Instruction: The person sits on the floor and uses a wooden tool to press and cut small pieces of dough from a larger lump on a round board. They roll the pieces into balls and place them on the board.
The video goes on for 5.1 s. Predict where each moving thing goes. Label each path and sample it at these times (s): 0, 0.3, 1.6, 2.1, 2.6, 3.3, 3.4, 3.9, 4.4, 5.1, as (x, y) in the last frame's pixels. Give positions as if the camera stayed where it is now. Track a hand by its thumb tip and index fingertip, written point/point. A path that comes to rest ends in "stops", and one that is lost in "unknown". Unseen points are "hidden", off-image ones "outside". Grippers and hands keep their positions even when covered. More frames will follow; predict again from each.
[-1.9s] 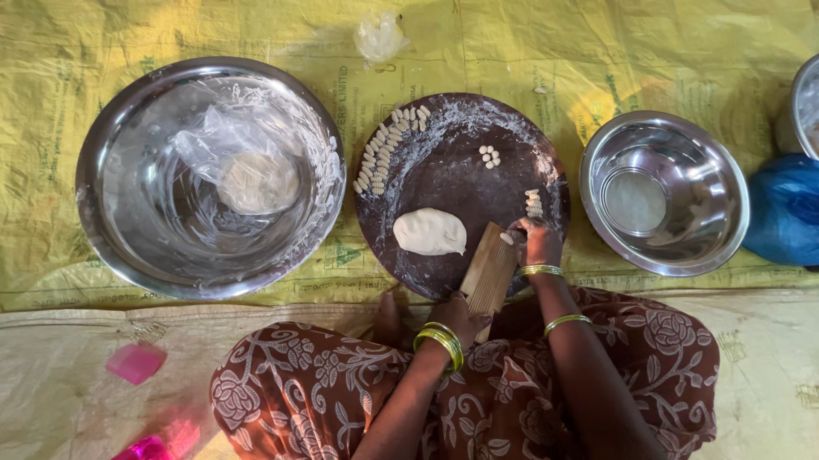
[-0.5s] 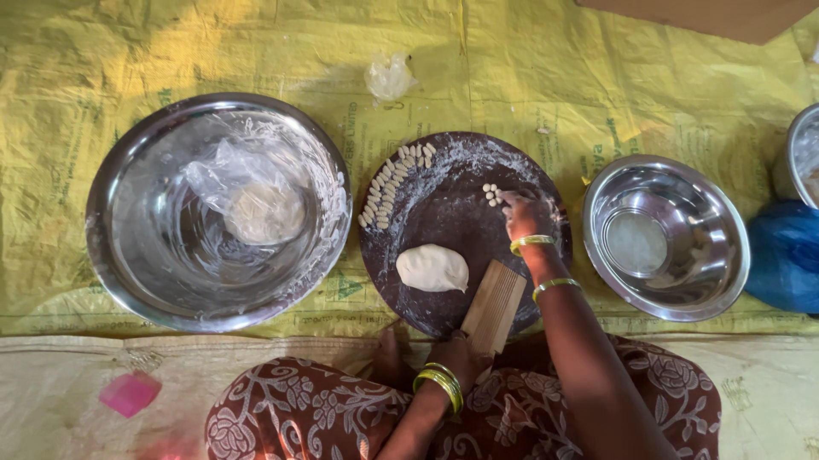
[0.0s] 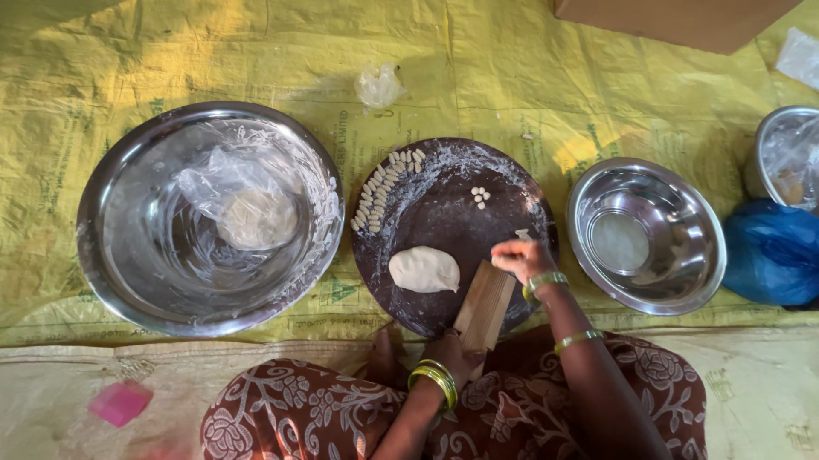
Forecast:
small dough piece: (496, 261) hidden (502, 272) (505, 265) (506, 256) (527, 231) (526, 231) hidden hidden hidden
small dough piece: hidden hidden hidden hidden hidden hidden hidden (487, 203) (498, 215) hidden
right hand: (496, 257)/(495, 251) (496, 298)/(498, 289) (509, 262)/(509, 261) (529, 246)/(532, 242) (519, 258)/(511, 247) (539, 229)/(531, 222) (538, 231)/(527, 222) (489, 207)/(483, 197) (499, 213)/(498, 208) (506, 286)/(506, 280)

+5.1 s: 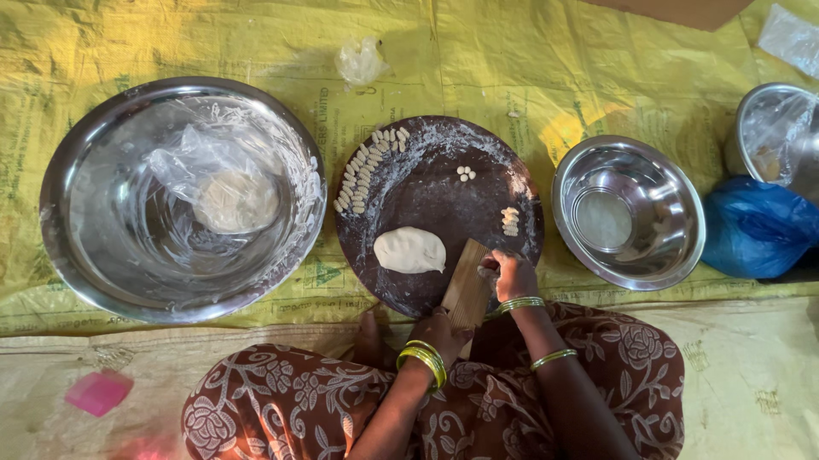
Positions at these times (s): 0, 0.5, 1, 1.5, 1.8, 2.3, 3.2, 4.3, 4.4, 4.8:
small dough piece: hidden hidden (486, 262) (488, 253) (490, 250) (517, 223) hidden hidden hidden hidden
right hand: (487, 266)/(487, 260) (477, 273)/(483, 266) (484, 259)/(492, 254) (495, 243)/(499, 240) (488, 248)/(495, 243) (523, 223)/(522, 219) (471, 186)/(470, 172) (480, 275)/(483, 267) stops

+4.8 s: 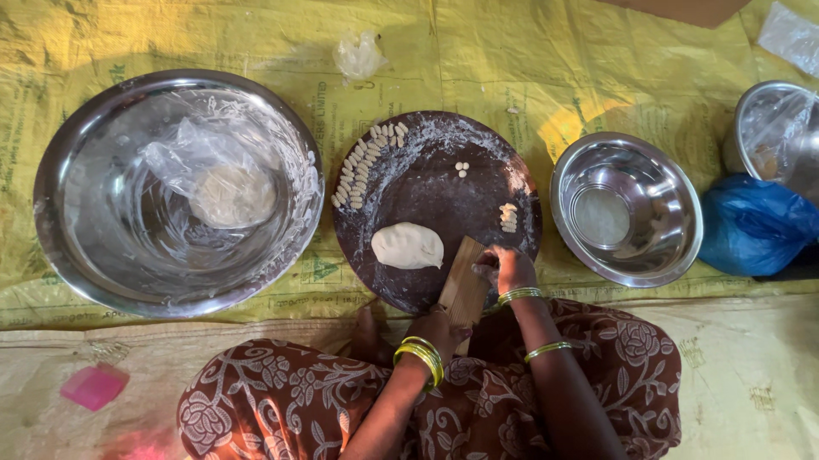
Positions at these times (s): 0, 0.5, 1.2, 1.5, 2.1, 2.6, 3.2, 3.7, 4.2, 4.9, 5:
small dough piece: hidden (481, 258) (489, 246) (487, 242) (516, 206) (513, 208) hidden hidden hidden hidden hidden
small dough piece: (462, 174) (462, 174) (462, 174) (462, 174) (462, 174) (462, 174) (462, 174) (475, 209) (488, 243) (485, 250) (485, 251)
right hand: (475, 269)/(482, 261) (490, 252)/(492, 237) (490, 242)/(493, 236) (484, 243)/(492, 233) (522, 206)/(523, 202) (523, 208)/(521, 202) (523, 191)/(515, 185) (463, 178)/(462, 174) (488, 243)/(488, 237) (475, 270)/(482, 263) (475, 268)/(484, 260)

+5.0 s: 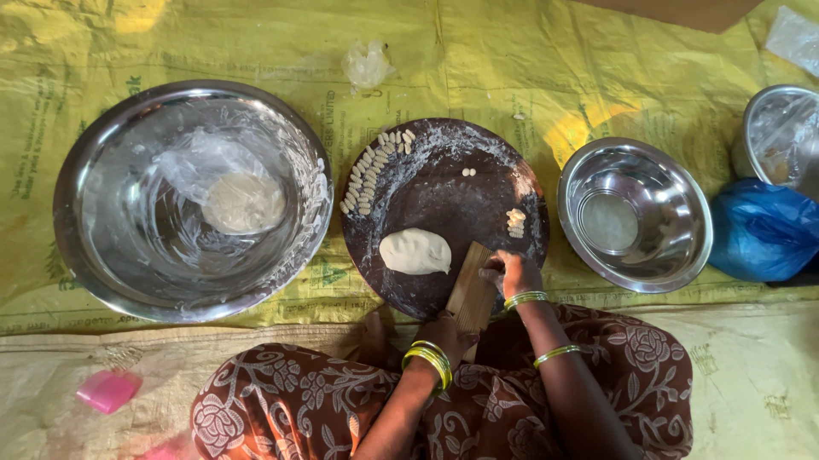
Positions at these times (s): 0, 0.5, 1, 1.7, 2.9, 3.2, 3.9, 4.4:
small dough piece: (490, 255) (488, 260) (494, 253) (531, 226) hidden hidden hidden hidden
right hand: (480, 272)/(490, 264) (492, 254)/(495, 248) (499, 245)/(497, 241) (533, 226)/(534, 223) (477, 178)/(476, 173) (472, 191)/(473, 179) (476, 195)/(467, 188) (451, 184)/(451, 180)

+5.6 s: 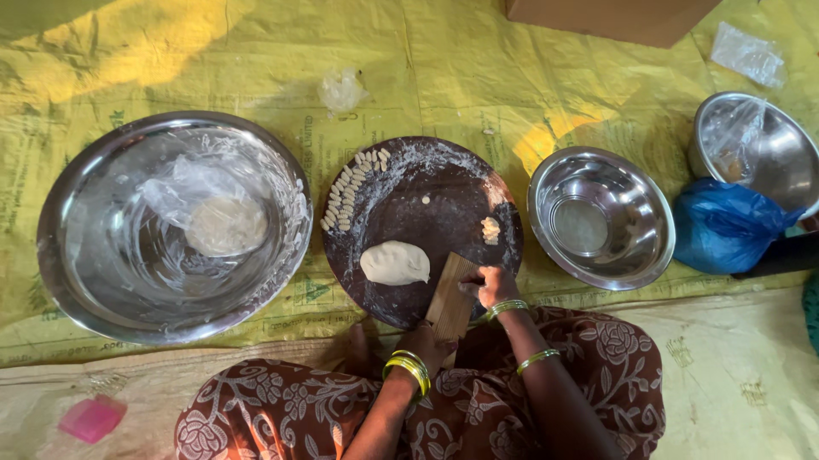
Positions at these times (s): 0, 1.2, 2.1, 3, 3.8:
small dough piece: hidden (460, 263) (485, 229) hidden hidden
left hand: (455, 344)/(430, 333) (457, 346)/(431, 331) (460, 345)/(434, 330) (466, 346)/(441, 333) (473, 344)/(448, 327)
right hand: (462, 289)/(466, 281) (472, 263)/(473, 258) (507, 235)/(505, 229) (448, 212)/(433, 193) (481, 284)/(484, 277)

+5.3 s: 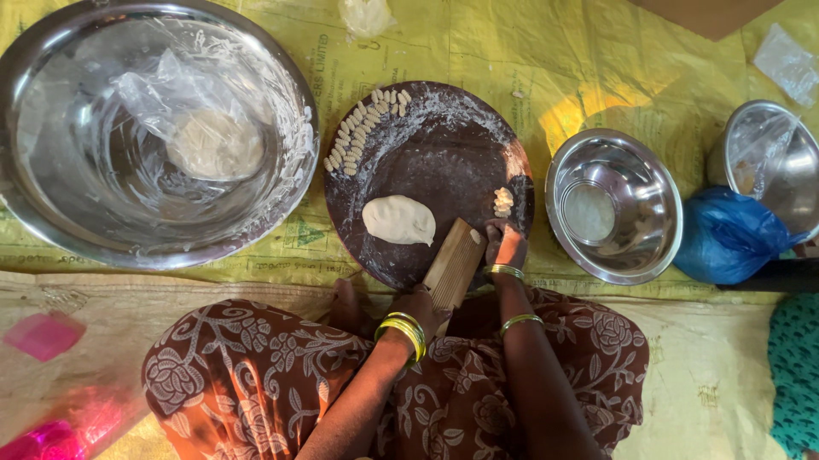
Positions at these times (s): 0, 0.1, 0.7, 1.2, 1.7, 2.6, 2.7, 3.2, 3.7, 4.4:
ridged wooden paddle: (453, 268) (454, 270) (457, 254) (481, 186) stops
small dough piece: (475, 236) (476, 236) (523, 228) (528, 243) (534, 242) (497, 246) (504, 256) (509, 265) (500, 275) (514, 248)
left hand: (449, 313)/(421, 294) (449, 313)/(422, 294) (442, 285)/(433, 277) (459, 286)/(463, 277) (382, 303)/(377, 297) (459, 336)/(448, 325) (459, 333)/(447, 322) (482, 329)/(466, 314) (475, 274)/(474, 267) (479, 313)/(470, 296)
right hand: (489, 222)/(490, 222) (486, 225)/(489, 227) (525, 220)/(524, 216) (533, 235)/(526, 231) (528, 243)/(534, 229) (513, 251)/(517, 240) (526, 249)/(532, 238) (513, 270)/(515, 253) (499, 279)/(495, 273) (520, 253)/(521, 243)

